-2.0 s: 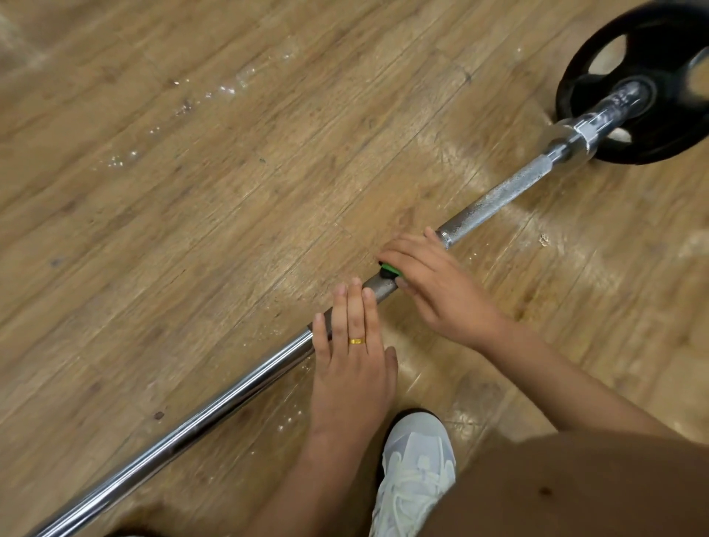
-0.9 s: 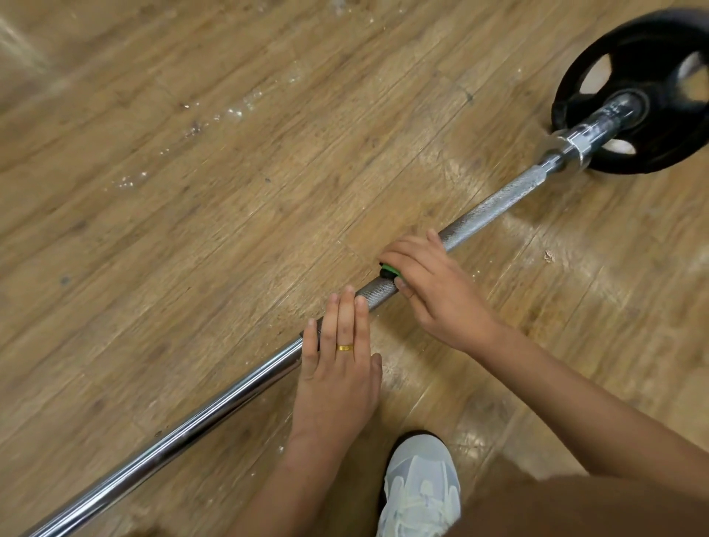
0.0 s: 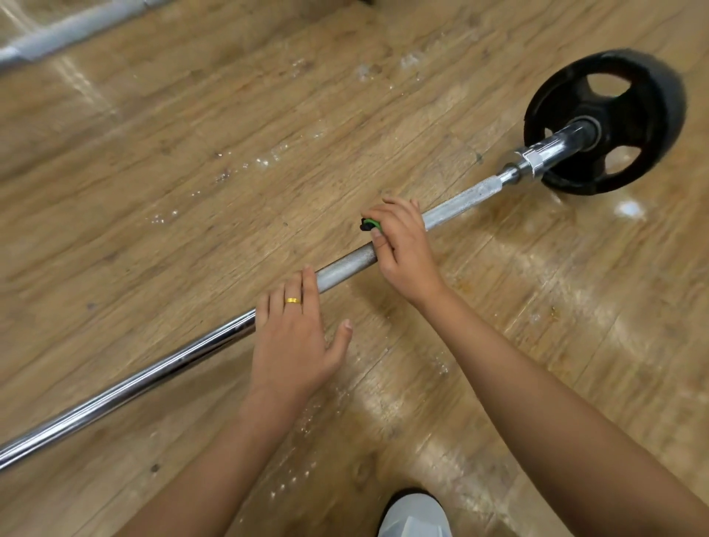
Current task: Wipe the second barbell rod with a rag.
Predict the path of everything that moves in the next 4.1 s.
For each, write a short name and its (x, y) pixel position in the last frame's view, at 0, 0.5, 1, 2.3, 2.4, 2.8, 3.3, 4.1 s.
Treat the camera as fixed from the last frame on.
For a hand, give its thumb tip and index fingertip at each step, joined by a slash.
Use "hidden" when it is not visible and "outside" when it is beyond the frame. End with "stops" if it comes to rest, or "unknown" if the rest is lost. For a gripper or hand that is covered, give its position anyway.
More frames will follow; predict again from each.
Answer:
chrome barbell with black weight plates: (343, 269) (322, 240) (335, 225) (340, 232) (345, 234) (354, 261) (375, 290) (402, 336)
green and black scrubbing pad: (372, 225) (344, 200) (344, 195) (357, 213) (365, 215) (367, 239) (390, 265) (421, 307)
left hand: (341, 319)/(301, 274) (321, 277)/(280, 234) (321, 295)/(313, 228) (335, 303)/(318, 230) (338, 309)/(321, 234) (355, 338)/(338, 261) (374, 388)/(359, 304) (387, 430)/(385, 359)
right hand: (378, 230)/(369, 218) (352, 208)/(340, 197) (351, 203)/(340, 186) (365, 220)/(355, 206) (377, 219)/(365, 205) (377, 244)/(365, 228) (400, 274)/(389, 258) (431, 314)/(419, 295)

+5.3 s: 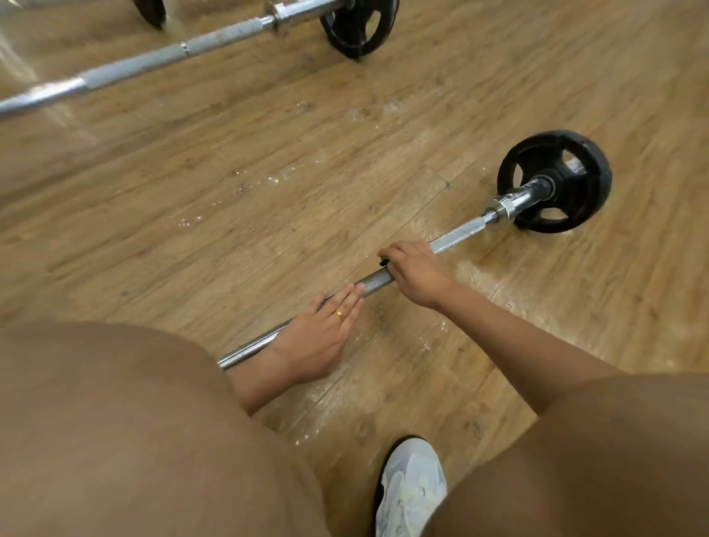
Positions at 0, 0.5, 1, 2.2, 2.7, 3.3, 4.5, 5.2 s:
chrome barbell with black weight plates: (376, 281) (362, 266) (360, 263) (343, 240) (344, 237) (348, 235) (349, 209) (346, 200)
green and black scrubbing pad: (385, 261) (375, 246) (373, 245) (364, 218) (368, 214) (376, 210) (370, 190) (372, 176)
left hand: (345, 334)/(358, 290) (328, 320)/(340, 281) (318, 317)/(336, 277) (315, 301)/(315, 251) (307, 302)/(314, 247) (315, 305)/(318, 244) (333, 259)/(330, 210) (340, 249)/(324, 199)
right hand: (391, 263)/(381, 253) (379, 248)/(374, 238) (378, 248)/(372, 237) (367, 219)/(365, 214) (373, 213)/(370, 207) (381, 207)/(376, 201) (376, 190)/(370, 183) (377, 176)/(371, 169)

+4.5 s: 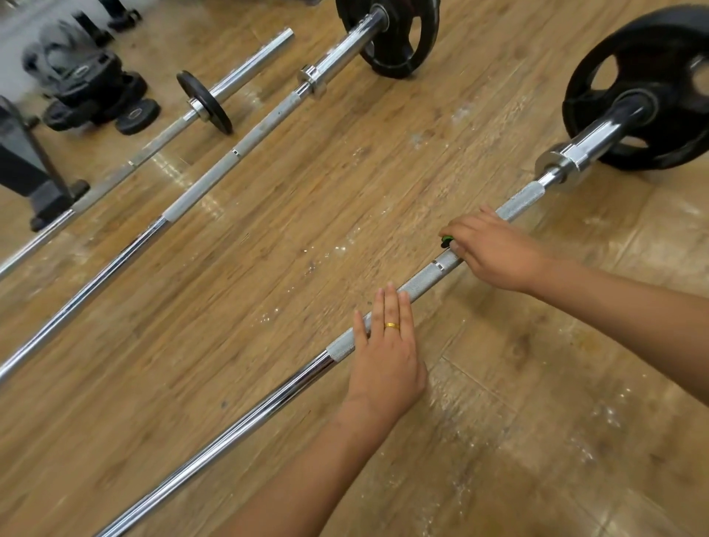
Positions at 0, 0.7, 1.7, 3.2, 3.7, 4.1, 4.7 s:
chrome barbell with black weight plates: (421, 281) (415, 269) (413, 268) (492, 348) (519, 367) (511, 360) (464, 318)
green and black scrubbing pad: (448, 241) (446, 223) (457, 208) (506, 311) (552, 305) (530, 312) (507, 260)
left hand: (414, 349)/(396, 290) (422, 332)/(387, 277) (406, 328)/(382, 274) (497, 416)/(468, 350) (499, 449)/(491, 385) (480, 437)/(480, 374) (466, 412)/(433, 330)
right hand: (455, 242)/(446, 232) (453, 223)/(443, 214) (463, 211)/(452, 202) (516, 316)/(500, 301) (570, 313)/(548, 292) (545, 319)/(525, 297) (519, 262)/(502, 246)

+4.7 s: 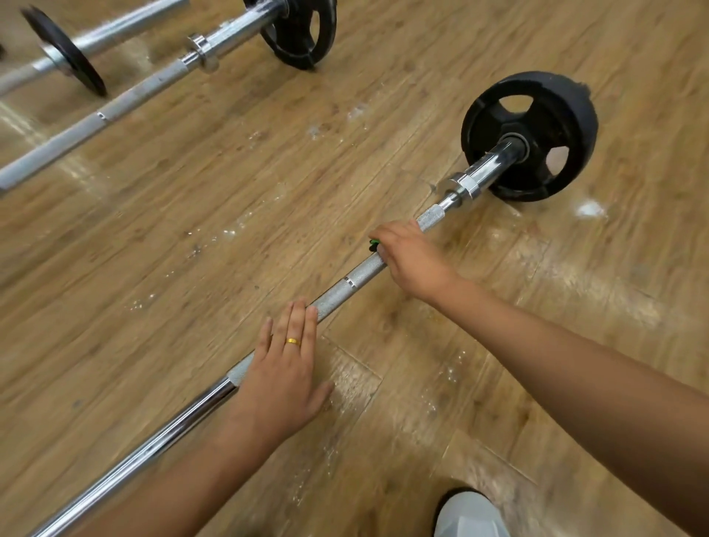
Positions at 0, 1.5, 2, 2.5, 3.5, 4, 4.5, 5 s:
chrome barbell with black weight plates: (335, 296) (372, 269) (389, 281) (413, 296) (449, 353) (438, 336) (410, 301) (381, 274)
green and black scrubbing pad: (376, 245) (385, 243) (407, 250) (440, 250) (465, 315) (456, 296) (435, 261) (403, 242)
left hand: (333, 380)/(305, 307) (379, 335)/(353, 267) (395, 355)/(369, 282) (415, 383)/(389, 309) (448, 450)/(436, 377) (426, 425)/(418, 357) (395, 384)/(384, 319) (372, 353)/(357, 284)
right hand: (383, 246)/(372, 232) (393, 247)/(385, 236) (414, 252)/(406, 240) (450, 252)/(440, 242) (472, 316)/(460, 305) (465, 301)/(454, 287) (442, 265)/(432, 253) (413, 243)/(402, 231)

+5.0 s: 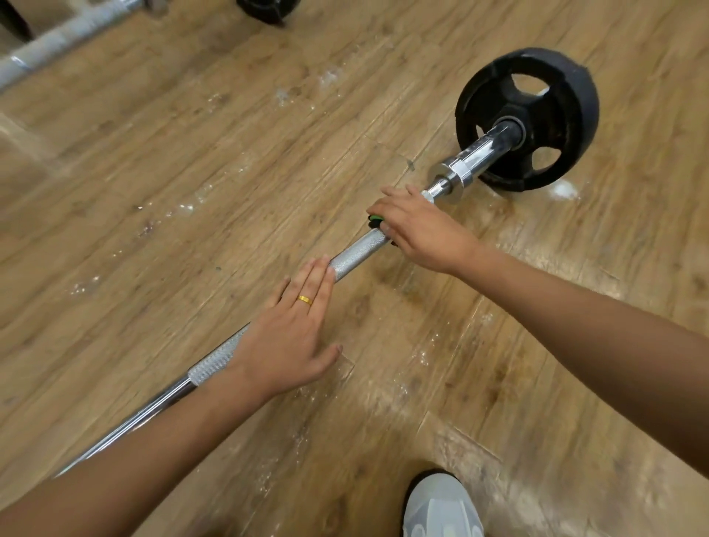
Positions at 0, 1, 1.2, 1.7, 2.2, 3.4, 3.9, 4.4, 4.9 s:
chrome barbell with black weight plates: (352, 256) (338, 229) (336, 225) (309, 202) (299, 182) (349, 151) (341, 146) (337, 143) (328, 133)
green and black scrubbing pad: (377, 221) (384, 181) (381, 178) (360, 154) (346, 146) (363, 113) (373, 109) (352, 97) (338, 89)
left hand: (343, 339)/(327, 266) (305, 309)/(299, 248) (302, 303)/(294, 245) (282, 274)/(271, 215) (259, 264)/(264, 208) (361, 199)/(330, 157) (357, 190)/(323, 149) (353, 187)/(315, 141) (345, 172)/(303, 127)
right hand: (387, 222)/(376, 209) (395, 185)/(382, 168) (391, 179)/(379, 165) (370, 156)/(362, 145) (353, 153)/(344, 136) (374, 117)/(364, 98) (379, 117)/(371, 95) (362, 102)/(352, 90) (347, 91)/(337, 85)

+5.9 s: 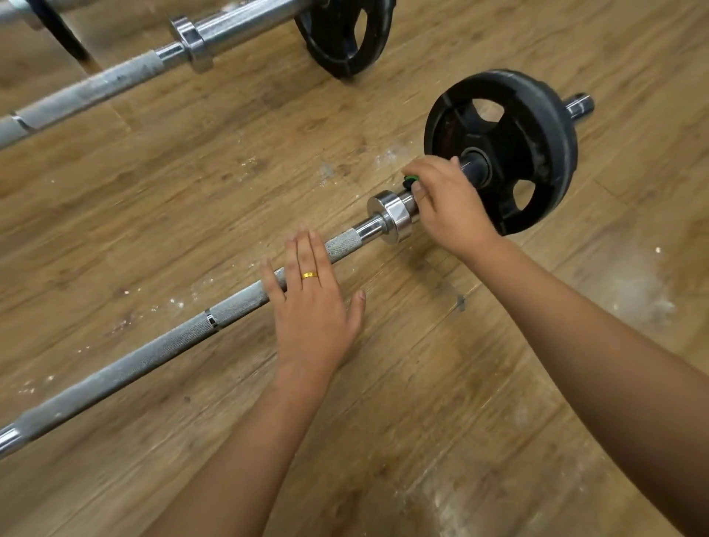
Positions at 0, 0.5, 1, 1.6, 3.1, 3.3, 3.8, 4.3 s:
chrome barbell with black weight plates: (339, 246) (304, 288) (319, 307) (343, 344) (405, 421) (398, 414) (364, 369) (339, 331)
green and black scrubbing pad: (411, 182) (435, 185) (432, 217) (461, 247) (541, 312) (555, 294) (509, 257) (478, 230)
left hand: (357, 287)/(305, 235) (395, 291)/(358, 232) (398, 319)/(373, 255) (443, 351)/(405, 289) (483, 449)/(472, 381) (473, 437)/(465, 372) (447, 378)/(430, 316) (415, 337)/(399, 272)
right hand: (418, 185)/(404, 172) (443, 188)/(429, 172) (440, 219)/(424, 205) (471, 252)/(453, 236) (553, 320)/(534, 297) (566, 304)/(547, 279) (524, 261)/(509, 245) (489, 236)/(476, 219)

